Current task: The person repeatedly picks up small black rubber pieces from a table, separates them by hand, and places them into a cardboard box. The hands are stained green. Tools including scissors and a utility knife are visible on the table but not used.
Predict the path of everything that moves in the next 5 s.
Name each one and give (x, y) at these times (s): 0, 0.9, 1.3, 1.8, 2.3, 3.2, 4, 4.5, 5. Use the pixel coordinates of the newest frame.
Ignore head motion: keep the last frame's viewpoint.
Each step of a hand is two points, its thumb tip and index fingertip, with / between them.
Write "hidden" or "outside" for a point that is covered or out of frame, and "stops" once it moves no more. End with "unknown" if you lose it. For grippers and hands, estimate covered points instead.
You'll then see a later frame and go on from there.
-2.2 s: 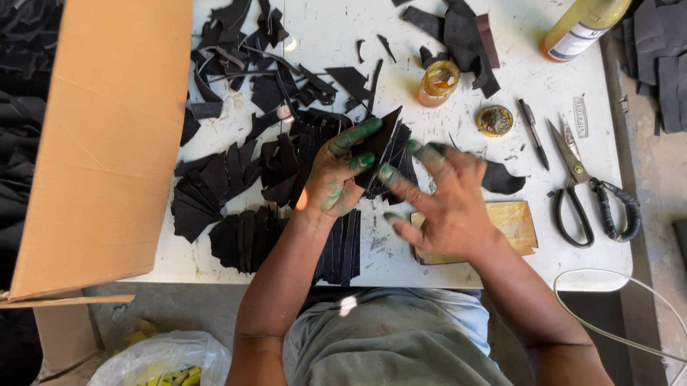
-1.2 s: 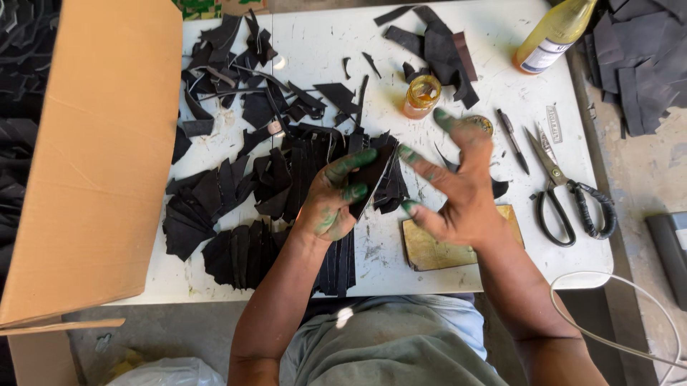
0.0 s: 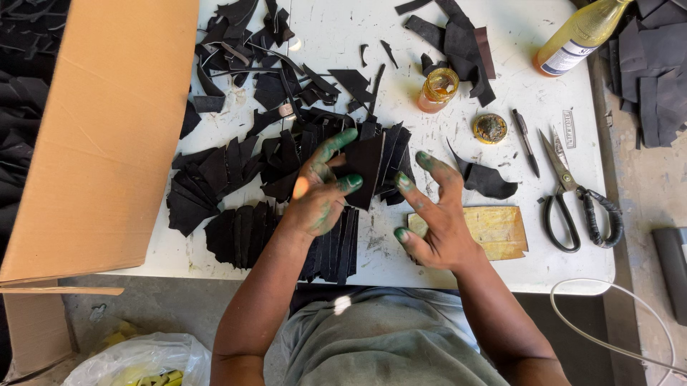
short angular black rubber piece: (364, 168) (362, 168) (210, 137) hidden hidden hidden hidden hidden hidden
small tapered black rubber piece: hidden hidden hidden hidden hidden hidden (350, 60) (363, 71) (390, 152)
left hand: (358, 183)/(353, 131) (345, 164)/(341, 128) (197, 154)/(196, 144) (181, 184)/(190, 174) (200, 134)/(200, 119) (240, 45)/(241, 37) (334, 66)/(329, 54) (356, 77)/(357, 52) (385, 156)/(390, 119)
right hand: (401, 228)/(401, 179) (465, 196)/(472, 148) (459, 188)/(471, 142) (435, 179)/(447, 139) (458, 135)/(472, 102) (446, 113)/(449, 72) (443, 119)/(444, 88) (508, 111)/(511, 74) (470, 176)/(434, 130)

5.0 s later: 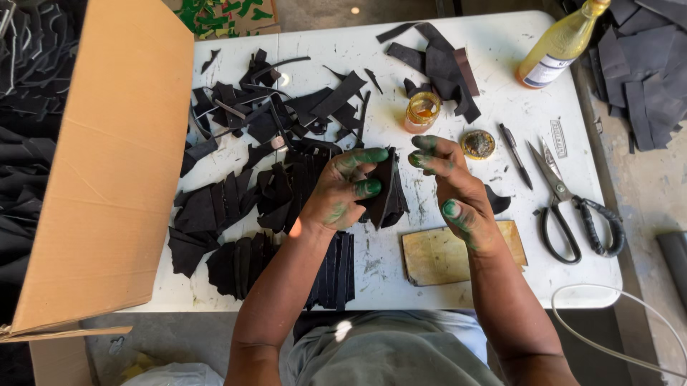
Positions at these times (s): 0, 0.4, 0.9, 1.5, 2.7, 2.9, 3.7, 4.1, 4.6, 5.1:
small tapered black rubber piece: (379, 188) (379, 192) (367, 178) (362, 179) (364, 198) (365, 195) (210, 215) hidden hidden hidden
left hand: (374, 192)/(377, 157) (373, 196)/(377, 160) (374, 197)/(369, 163) (371, 205)/(361, 148) (367, 227)/(369, 171) (372, 220)/(366, 171) (195, 227)/(196, 218) (203, 281)/(216, 262) (296, 129)/(290, 119) (332, 92)/(336, 88)
right hand: (452, 212)/(416, 167) (420, 222)/(407, 176) (417, 235)/(403, 182) (404, 257)/(400, 212) (395, 242)/(388, 189) (419, 197)/(407, 148) (457, 203)/(443, 166) (432, 159)/(440, 137) (441, 122)/(435, 98) (435, 125)/(428, 107)

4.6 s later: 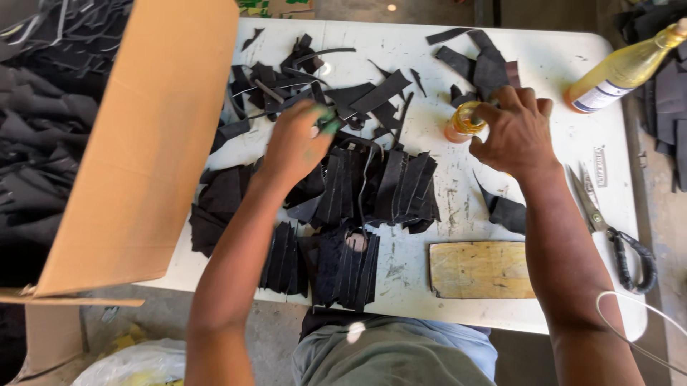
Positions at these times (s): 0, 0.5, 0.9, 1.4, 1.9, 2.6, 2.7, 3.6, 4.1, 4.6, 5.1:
long rectangular black rubber strip: (381, 92) (382, 101) (387, 106) (402, 137) (409, 207) (399, 218) (398, 216) (397, 209) (410, 192) (409, 195) (394, 169)
left hand: (331, 132)/(325, 121) (366, 97)/(370, 93) (377, 109)/(386, 66) (395, 126)/(397, 104) (413, 203)/(414, 160) (398, 209)/(409, 171) (397, 209)/(408, 171) (391, 201)/(393, 177) (399, 220)/(412, 154) (400, 217)/(409, 153) (400, 204)/(390, 154)
right hand: (478, 143)/(476, 118) (470, 145)/(465, 126) (475, 154)/(472, 128) (443, 182)/(471, 131) (447, 158)/(475, 100) (437, 228)/(440, 176) (439, 223)/(443, 173) (432, 275)/(428, 221) (415, 272)/(414, 226) (436, 265)/(423, 224) (439, 266)/(430, 232)

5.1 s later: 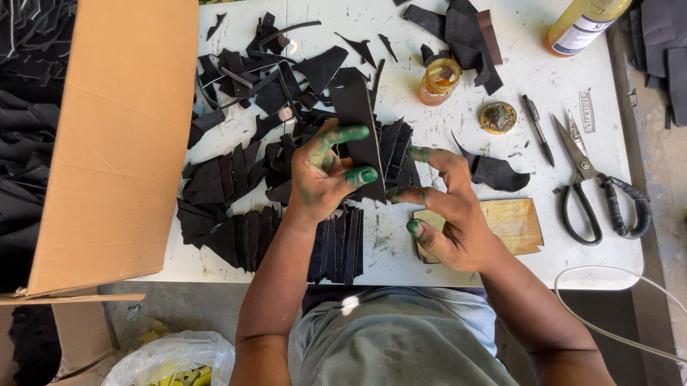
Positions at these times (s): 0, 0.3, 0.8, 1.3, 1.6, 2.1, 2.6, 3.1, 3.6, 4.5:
long rectangular black rubber strip: (360, 139) (349, 132) (370, 151) (382, 177) (387, 187) (383, 158) (373, 155) (310, 156) (266, 149) (339, 128)
left hand: (371, 175)/(356, 125) (370, 175)/(352, 123) (363, 182)/(366, 133) (371, 206)/(381, 146) (370, 214)/(390, 152) (379, 195)/(383, 123) (381, 191)/(374, 137) (313, 168)/(302, 135) (259, 144)/(245, 120) (333, 121)/(331, 108)
right hand: (413, 232)/(404, 199) (401, 224)/(394, 184) (402, 257)/(385, 225) (407, 209)/(404, 164) (433, 182)/(431, 125) (416, 262)/(402, 230) (418, 224)/(403, 189) (445, 197)/(486, 115) (423, 209)/(459, 137) (424, 216)/(445, 155)

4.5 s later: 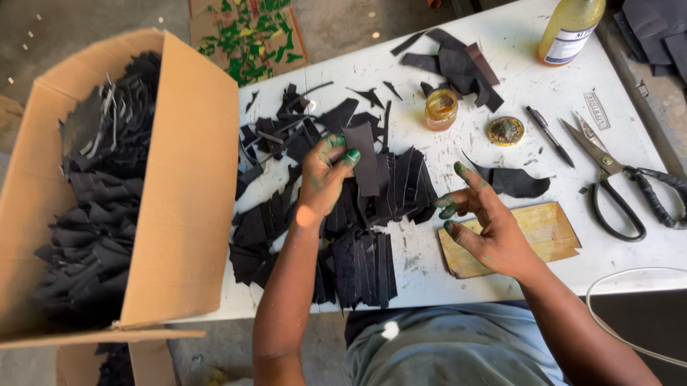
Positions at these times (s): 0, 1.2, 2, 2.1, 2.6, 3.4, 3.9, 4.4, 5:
wide trapezoid black rubber piece: (337, 116) (337, 116) (338, 94) (344, 110) (381, 167) (380, 169) (379, 165) (388, 181) (379, 167)
left hand: (357, 153)/(354, 143) (348, 153)/(349, 138) (329, 115)/(318, 83) (339, 126)/(337, 103) (378, 176)/(384, 135) (374, 176)/(376, 141) (374, 171)/(374, 145) (384, 187)/(387, 158) (375, 174)/(375, 147)
right hand: (450, 229)/(461, 170) (473, 149)/(479, 105) (475, 141)/(472, 117) (474, 136)/(470, 106) (438, 185)/(413, 138) (417, 235)/(396, 197) (410, 255)/(397, 229) (414, 194)/(403, 157) (414, 234)/(401, 207)

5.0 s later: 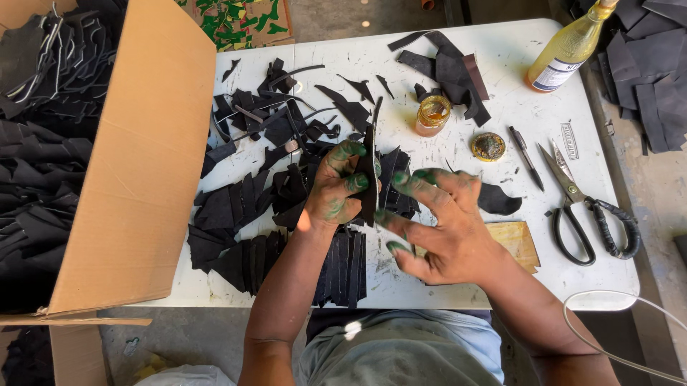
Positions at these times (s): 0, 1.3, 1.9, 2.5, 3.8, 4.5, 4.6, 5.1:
wide trapezoid black rubber piece: (367, 175) (355, 159) (368, 157) (395, 171) (402, 222) (295, 237) (310, 248) (302, 261)
left hand: (360, 181)/(363, 152) (350, 183)/(347, 139) (367, 180)/(365, 136) (389, 187)/(395, 155) (384, 228)/(390, 223) (275, 243)/(276, 242) (291, 260)/(294, 257) (276, 228)/(279, 211)
right hand: (397, 249)/(387, 220) (443, 129)/(437, 111) (413, 256)/(393, 222) (438, 147)/(443, 96) (460, 201)/(470, 159) (466, 196)/(477, 157) (464, 194)/(474, 155) (464, 166)/(472, 128)

